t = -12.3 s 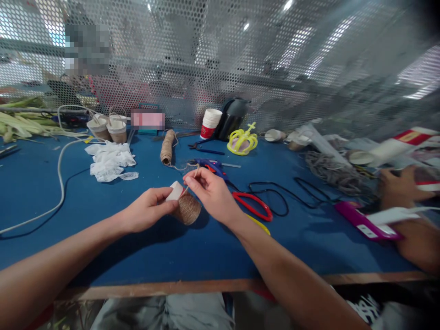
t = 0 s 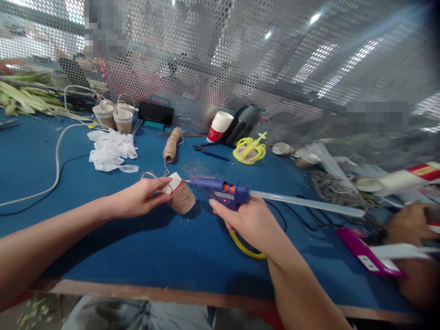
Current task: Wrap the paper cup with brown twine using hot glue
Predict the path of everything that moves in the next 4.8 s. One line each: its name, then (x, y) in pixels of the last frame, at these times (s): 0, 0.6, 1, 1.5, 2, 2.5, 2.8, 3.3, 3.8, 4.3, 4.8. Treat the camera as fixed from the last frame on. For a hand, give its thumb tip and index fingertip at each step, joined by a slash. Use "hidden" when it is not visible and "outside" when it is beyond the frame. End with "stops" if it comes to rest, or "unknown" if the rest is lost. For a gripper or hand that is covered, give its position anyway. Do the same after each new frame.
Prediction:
twine-wrapped paper cup: (181, 195) (181, 196) (181, 196) (181, 195) (180, 195) (180, 195) (180, 200) (181, 200) (184, 209) (186, 210) (187, 208)
blue hot glue gun: (224, 192) (224, 191) (223, 191) (234, 184) (223, 165) (216, 168) (220, 172) stops
brown twine strand: (154, 176) (154, 176) (153, 176) (153, 175) (154, 174) (155, 174) (156, 175) (177, 163) (192, 169) stops
left hand: (172, 195)/(177, 187) (172, 195)/(177, 187) (173, 196)/(178, 186) (173, 195)/(177, 189) (171, 194)/(173, 196) (170, 193)/(170, 198) (170, 194)/(171, 195) (172, 197)/(171, 199) (175, 203)/(174, 204) stops
right hand: (212, 201)/(220, 215) (212, 203)/(222, 218) (212, 202)/(222, 218) (217, 198)/(219, 201) (219, 165)/(217, 172) (213, 165)/(217, 171) (160, 185)/(165, 172) (181, 172)/(183, 175) (194, 181)/(196, 182) (192, 183)/(194, 186) (192, 180)/(193, 187)

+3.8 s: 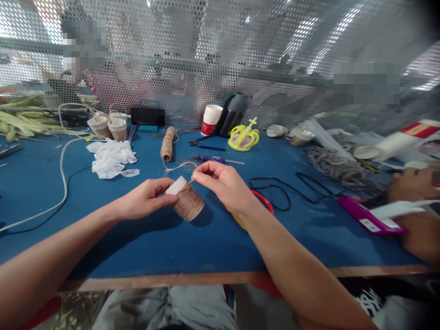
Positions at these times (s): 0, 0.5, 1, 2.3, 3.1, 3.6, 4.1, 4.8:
twine-wrapped paper cup: (187, 202) (189, 202) (190, 200) (182, 194) (182, 195) stops

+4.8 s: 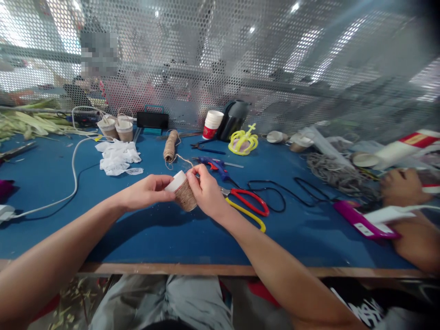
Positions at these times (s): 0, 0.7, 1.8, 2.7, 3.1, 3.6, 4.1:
twine-wrapped paper cup: (184, 192) (179, 194) (181, 197) (193, 205) (187, 190) (181, 189) (177, 185)
blue hot glue gun: (217, 166) (217, 166) (217, 166) (217, 166) (213, 164) (220, 157) (212, 177)
brown twine strand: (188, 162) (178, 169) (180, 166) (177, 182) (165, 173) (161, 171) (160, 168)
left hand: (178, 197)/(183, 194) (184, 195)/(182, 194) (181, 197)/(182, 196) (185, 204)/(191, 209) (180, 192)/(183, 196) (178, 191)/(179, 195) (175, 186)/(179, 187)
right hand: (190, 173)/(191, 177) (184, 181)/(184, 184) (185, 179)/(186, 181) (187, 168)/(183, 174) (214, 162)/(216, 159) (210, 168)/(212, 169) (203, 188)/(206, 194)

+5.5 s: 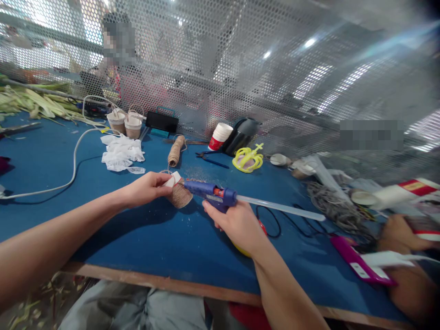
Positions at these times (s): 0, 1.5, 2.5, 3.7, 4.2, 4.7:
right hand: (205, 204)/(204, 212) (207, 204)/(212, 218) (210, 199)/(217, 213) (210, 201)/(217, 216) (207, 205)/(214, 220) (211, 199)/(218, 213)

